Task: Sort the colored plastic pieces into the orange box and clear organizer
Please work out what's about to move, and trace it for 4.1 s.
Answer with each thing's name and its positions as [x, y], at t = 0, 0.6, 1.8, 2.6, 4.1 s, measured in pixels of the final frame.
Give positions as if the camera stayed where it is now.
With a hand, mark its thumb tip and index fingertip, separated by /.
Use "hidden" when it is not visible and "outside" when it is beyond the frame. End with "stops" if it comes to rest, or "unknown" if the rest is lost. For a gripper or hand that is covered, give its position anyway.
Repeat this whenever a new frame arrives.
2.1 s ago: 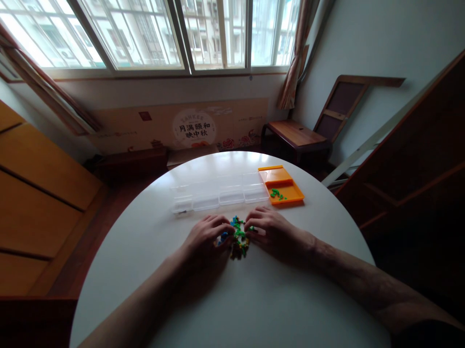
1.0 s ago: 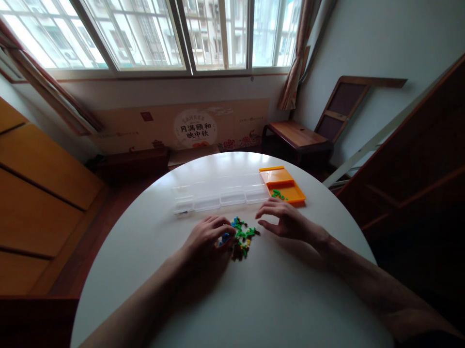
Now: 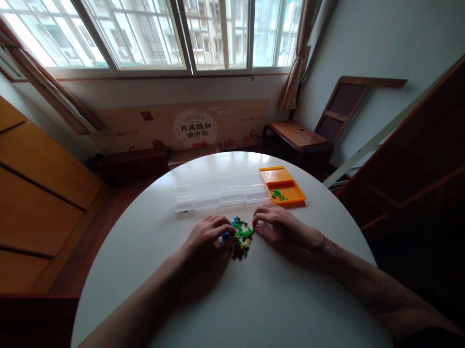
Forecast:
small green plastic piece: [254, 229] [263, 206] hidden hidden hidden
right hand: [256, 228]/[255, 230] [265, 207]/[264, 210] [250, 234]/[247, 234] [250, 231]/[251, 232] [280, 194]/[279, 196]

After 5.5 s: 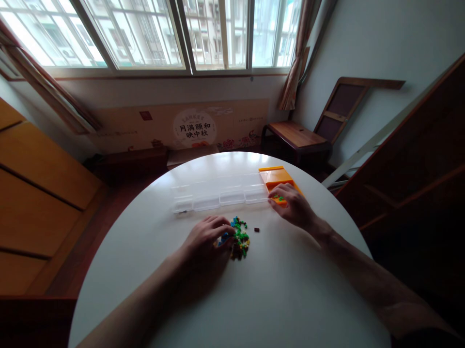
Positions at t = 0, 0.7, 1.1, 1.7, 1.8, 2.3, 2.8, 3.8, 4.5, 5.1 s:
small green plastic piece: hidden [249, 226] [271, 196] hidden hidden hidden hidden hidden hidden hidden
small dark brown plastic piece: hidden hidden hidden hidden hidden hidden hidden [271, 231] [271, 227] [250, 228]
right hand: [270, 201]/[269, 201] [251, 227]/[251, 231] [273, 197]/[270, 196] [249, 248]/[248, 243] [248, 256]/[246, 247] [245, 249]/[243, 247] [247, 235]/[247, 237] [282, 191]/[279, 190] [273, 226]/[274, 228] [250, 230]/[251, 231]

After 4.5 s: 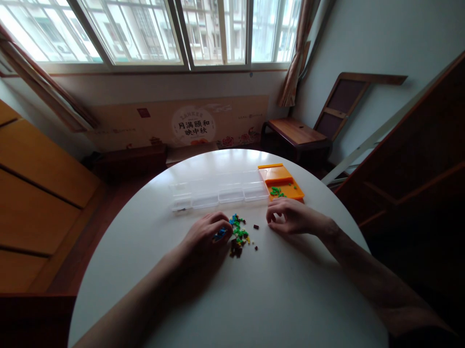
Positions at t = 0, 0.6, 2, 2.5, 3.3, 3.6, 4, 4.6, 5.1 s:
small dark brown plastic piece: [270, 224] [249, 226] hidden hidden hidden hidden hidden hidden hidden
small green plastic piece: hidden hidden hidden hidden hidden [240, 223] [243, 222] [257, 204] [273, 194]
left hand: [230, 233]/[231, 234] [230, 227]/[230, 228] [229, 225]/[231, 221] [230, 224]/[233, 222] [232, 230]/[238, 225] [233, 230]/[236, 228] [234, 231]/[237, 228] [233, 230]/[235, 229] [228, 226]/[230, 224]
right hand: [272, 224]/[273, 226] [249, 228]/[250, 229] [272, 193]/[275, 197] [247, 230]/[232, 218] [246, 228]/[235, 224] [246, 229]/[240, 227] [246, 228]/[244, 227] [259, 206]/[258, 209] [272, 195]/[272, 192]

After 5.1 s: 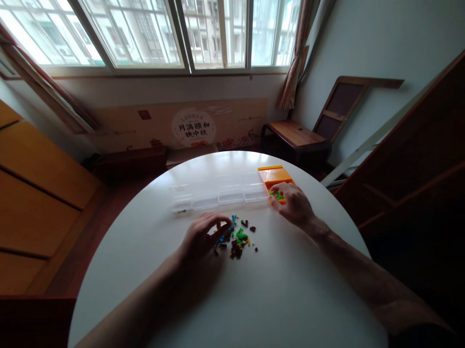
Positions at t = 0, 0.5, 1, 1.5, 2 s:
small green plastic piece: hidden [243, 232] [253, 212] [273, 195] hidden
left hand: [229, 227]/[231, 225] [239, 232]/[239, 232] [234, 229]/[233, 229] [230, 229]/[233, 227] [235, 232]/[241, 224]
right hand: [272, 197]/[271, 194] [245, 235]/[243, 231] [256, 212]/[257, 214] [273, 196]/[273, 198] [251, 224]/[243, 223]

